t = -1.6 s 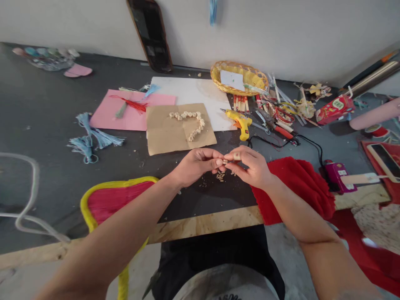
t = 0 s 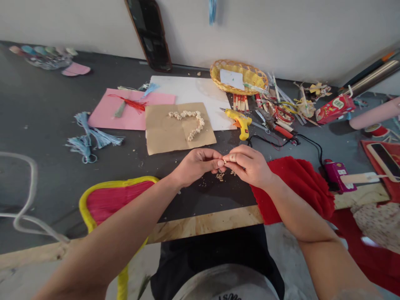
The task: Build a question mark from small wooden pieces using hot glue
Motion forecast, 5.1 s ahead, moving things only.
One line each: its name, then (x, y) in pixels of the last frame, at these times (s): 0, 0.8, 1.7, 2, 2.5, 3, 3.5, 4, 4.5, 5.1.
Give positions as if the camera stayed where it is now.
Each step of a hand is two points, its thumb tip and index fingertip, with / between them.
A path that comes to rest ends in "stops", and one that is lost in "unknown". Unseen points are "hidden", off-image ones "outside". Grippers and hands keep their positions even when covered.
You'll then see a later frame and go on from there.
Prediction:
left hand: (228, 163)/(226, 165) (226, 160)/(226, 163) (225, 157)/(224, 162) (224, 156)/(223, 160) (226, 159)/(226, 162) stops

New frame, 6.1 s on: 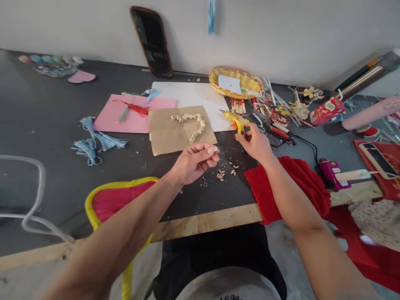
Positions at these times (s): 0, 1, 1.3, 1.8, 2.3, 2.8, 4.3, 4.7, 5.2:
yellow hot glue gun: (239, 122) (270, 94) (270, 122) (247, 142) (246, 143) (245, 144) (240, 127) stops
small cluster of glued wooden pieces: (217, 149) (214, 146) (213, 146) (205, 141) (204, 143) (204, 142) (210, 143) (213, 145) (221, 157)
left hand: (216, 150)/(216, 152) (211, 149)/(213, 150) (211, 148)/(212, 149) (206, 142)/(205, 145) (208, 143)/(207, 148) (208, 142)/(205, 147) (210, 145)/(210, 148) (212, 147)/(212, 150) (222, 158)/(221, 162)
right hand: (236, 135)/(243, 127) (267, 133)/(266, 126) (262, 133)/(254, 127) (246, 152)/(239, 161) (244, 153)/(243, 162) (244, 153)/(241, 162) (220, 169)/(223, 172) (224, 160)/(224, 163) (226, 158)/(226, 160)

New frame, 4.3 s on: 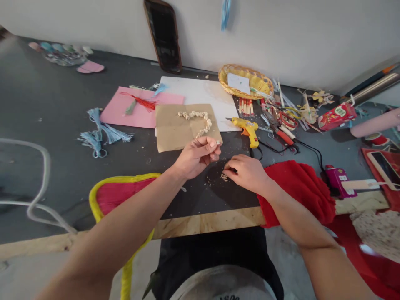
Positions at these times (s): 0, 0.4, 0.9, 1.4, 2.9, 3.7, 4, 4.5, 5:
small cluster of glued wooden pieces: (218, 142) (220, 145) (228, 157) (228, 157) (229, 163) (230, 163) (229, 159) (227, 153) (225, 151)
left hand: (219, 145)/(217, 147) (220, 147)/(219, 150) (230, 159)/(228, 162) (229, 159)/(227, 161) (232, 163)/(228, 168) (232, 163)/(229, 167) (230, 159)/(228, 160) (226, 153)/(226, 154) (224, 151)/(224, 153)
right hand: (225, 169)/(227, 172) (230, 161)/(229, 164) (233, 159)/(233, 161) (235, 160)/(233, 160) (232, 166)/(229, 163) (232, 165)/(230, 163) (245, 150)/(246, 142) (248, 140)/(255, 132) unknown

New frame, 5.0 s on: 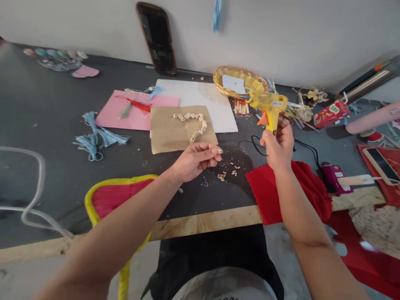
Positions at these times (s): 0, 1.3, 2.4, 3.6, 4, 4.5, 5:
yellow hot glue gun: hidden (250, 142) (250, 142) (255, 131) (244, 128) (246, 131) (246, 131)
small cluster of glued wooden pieces: (220, 151) (211, 143) (210, 142) (210, 139) (212, 141) (213, 142) (215, 143)
left hand: (219, 151)/(219, 153) (214, 143)/(212, 146) (213, 142)/(211, 147) (211, 140)/(208, 144) (212, 142)/(209, 146) (214, 143)/(211, 147) (215, 143)/(214, 146)

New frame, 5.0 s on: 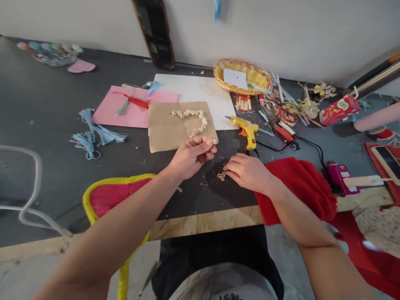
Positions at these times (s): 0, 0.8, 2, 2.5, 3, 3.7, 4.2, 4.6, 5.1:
small cluster of glued wooden pieces: (215, 142) (223, 155) (224, 160) (225, 161) (225, 160) (224, 161) (225, 161) (223, 158) (222, 152)
left hand: (215, 142)/(214, 145) (223, 154)/(223, 156) (226, 159)/(222, 165) (227, 161)/(224, 165) (227, 162)/(223, 165) (227, 163)/(223, 167) (228, 163)/(224, 166) (225, 159)/(222, 162) (220, 153)/(221, 153)
right hand: (225, 172)/(226, 172) (229, 159)/(228, 161) (226, 163)/(224, 158) (226, 165)/(224, 161) (226, 165)/(225, 159) (227, 164)/(224, 162) (227, 164)/(224, 163) (234, 159)/(233, 148) (245, 138)/(254, 134)

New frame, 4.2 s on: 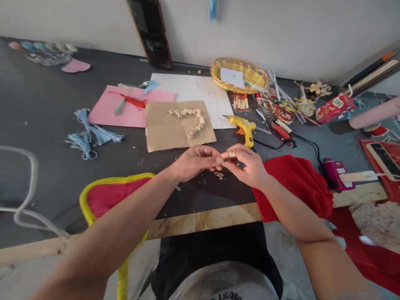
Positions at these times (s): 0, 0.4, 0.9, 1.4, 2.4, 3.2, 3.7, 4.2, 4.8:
yellow hot glue gun: (245, 127) (245, 127) (245, 126) (270, 101) (251, 140) (249, 142) (249, 142) (247, 143) (236, 119)
small cluster of glued wooden pieces: (223, 159) (220, 156) (220, 150) (218, 151) (206, 140) (205, 142) (206, 141) (206, 141) (206, 137)
left hand: (226, 161)/(221, 164) (222, 157)/(220, 160) (218, 151)/(218, 152) (216, 152)/(218, 152) (208, 143)/(207, 146) (207, 143)/(207, 148) (209, 142)/(206, 146) (208, 140)/(205, 146) (206, 138)/(204, 143)
right hand: (225, 162)/(222, 161) (231, 157)/(230, 146) (243, 137)/(251, 133) (268, 122)/(268, 121) (256, 150)/(245, 158) (253, 153)/(247, 162) (252, 153)/(248, 163) (251, 153)/(247, 163) (239, 111)/(239, 123)

